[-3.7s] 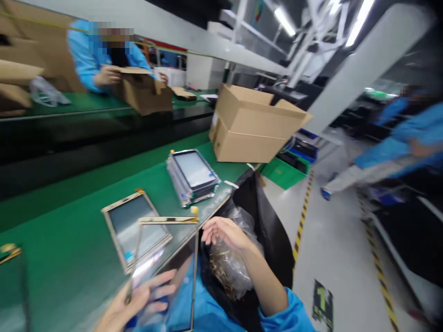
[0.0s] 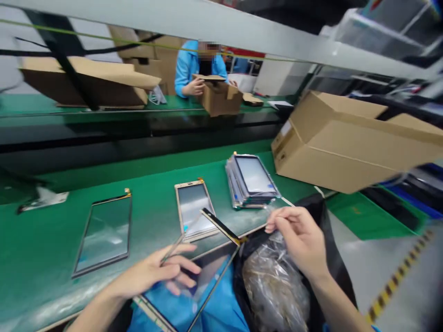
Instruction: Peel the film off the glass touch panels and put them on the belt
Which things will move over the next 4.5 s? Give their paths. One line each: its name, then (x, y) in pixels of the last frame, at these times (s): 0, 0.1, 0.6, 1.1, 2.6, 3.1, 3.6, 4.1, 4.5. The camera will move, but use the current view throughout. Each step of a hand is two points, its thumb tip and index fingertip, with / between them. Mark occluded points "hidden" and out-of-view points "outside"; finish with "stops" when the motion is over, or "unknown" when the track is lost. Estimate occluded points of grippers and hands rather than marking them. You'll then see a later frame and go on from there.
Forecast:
glass touch panel: (190, 274) (194, 282) (200, 281) (172, 226) (172, 227) (167, 223) (76, 264) outside outside
left hand: (179, 270)/(193, 252) (192, 280)/(204, 259) (196, 277)/(209, 258) (168, 227)/(169, 212) (166, 237)/(166, 218) (166, 233)/(161, 216) (73, 264)/(69, 248) outside (194, 219)/(196, 205)
right hand: (275, 221)/(276, 221) (238, 230)/(232, 227) (228, 240)/(228, 247) (285, 268)/(287, 274) (219, 257)/(216, 256) (237, 281)/(238, 296) unknown

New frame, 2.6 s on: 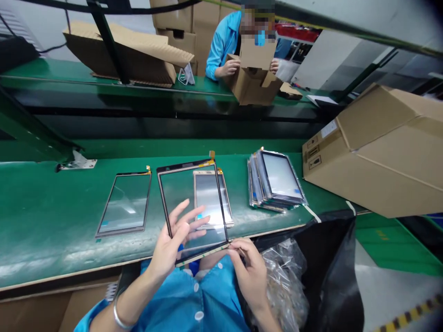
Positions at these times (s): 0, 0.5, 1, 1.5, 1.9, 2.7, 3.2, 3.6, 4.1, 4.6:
glass touch panel: (194, 212) (192, 208) (102, 226) (12, 223) (39, 215) stops
glass touch panel: (282, 175) (282, 175) (282, 175) (282, 175) (282, 175) (282, 175) (281, 174) (286, 167) (249, 195) (212, 202)
left hand: (186, 220)/(187, 202) (187, 216)/(183, 199) (101, 224)/(98, 209) (43, 216)/(13, 198) (211, 207)/(215, 194) (267, 183)/(264, 183) (268, 187)/(266, 187) (274, 180)/(272, 177) (241, 192)/(243, 183) (209, 210)/(204, 187)
right hand: (233, 250)/(230, 249) (251, 280)/(250, 295) unknown

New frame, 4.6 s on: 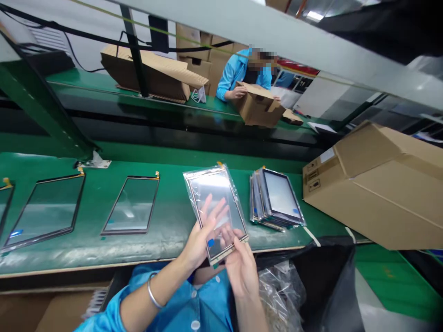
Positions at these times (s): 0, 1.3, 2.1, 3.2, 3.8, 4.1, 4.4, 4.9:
glass touch panel: (216, 212) (211, 242) (224, 262) (215, 248) (198, 266) (195, 270) (194, 274) (195, 284)
clear plastic film sheet: hidden (318, 208) (212, 242) hidden hidden hidden hidden hidden
left hand: (215, 218)/(211, 197) (206, 247)/(210, 236) (210, 258)/(182, 214) (214, 242)/(212, 228) (198, 255)/(206, 246) (192, 265)/(203, 257) (189, 273)/(201, 264) (194, 282)/(205, 275)
right hand: (240, 237)/(238, 230) (339, 212)/(337, 219) (235, 232)/(234, 239) unknown

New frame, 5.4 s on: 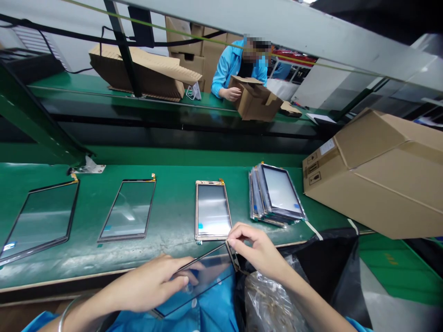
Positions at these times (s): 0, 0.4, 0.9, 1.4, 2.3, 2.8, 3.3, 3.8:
glass touch panel: (196, 279) (196, 280) (193, 288) (177, 260) (195, 273) (195, 212) (201, 218) (214, 244)
left hand: (190, 279)/(205, 270) (188, 280)/(202, 272) (191, 279)/(203, 272) (177, 242)/(186, 236) (196, 268)/(206, 260) (189, 217)/(190, 201) (189, 222)/(195, 204) (193, 230)/(212, 225)
right hand: (230, 239)/(233, 250) (233, 239)/(229, 245) (235, 240)/(228, 245) (299, 268)/(303, 278) (230, 242)/(227, 249) (296, 293)/(300, 305) (232, 253)/(230, 257) (335, 197)/(331, 207)

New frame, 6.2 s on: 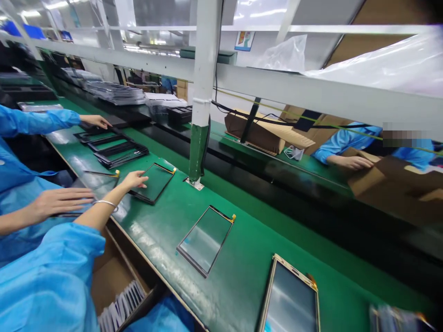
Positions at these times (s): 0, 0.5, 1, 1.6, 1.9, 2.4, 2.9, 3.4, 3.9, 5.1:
glass touch panel: (152, 183) (178, 191) stops
glass touch panel: (292, 300) (292, 300) (294, 314) outside outside outside outside outside outside outside
left hand: (150, 172)/(150, 173) (257, 287)/(260, 272) (285, 313)/(286, 299) outside/(296, 322) outside outside outside (251, 331)/outside outside outside

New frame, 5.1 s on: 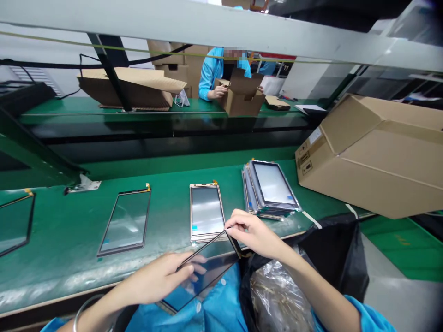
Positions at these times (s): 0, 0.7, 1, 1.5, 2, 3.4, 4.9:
glass touch panel: (201, 272) (196, 275) (195, 278) (193, 265) (188, 215) (186, 223) hidden
left hand: (198, 267)/(208, 263) (193, 269)/(205, 267) (192, 273)/(204, 270) (194, 248)/(202, 247) (178, 218)/(184, 205) (177, 234)/(180, 215) unknown
right hand: (227, 229)/(225, 234) (230, 235)/(230, 242) (229, 238)/(230, 245) (245, 264)/(242, 272) (295, 279)/(291, 280) (223, 258)/(221, 258) unknown

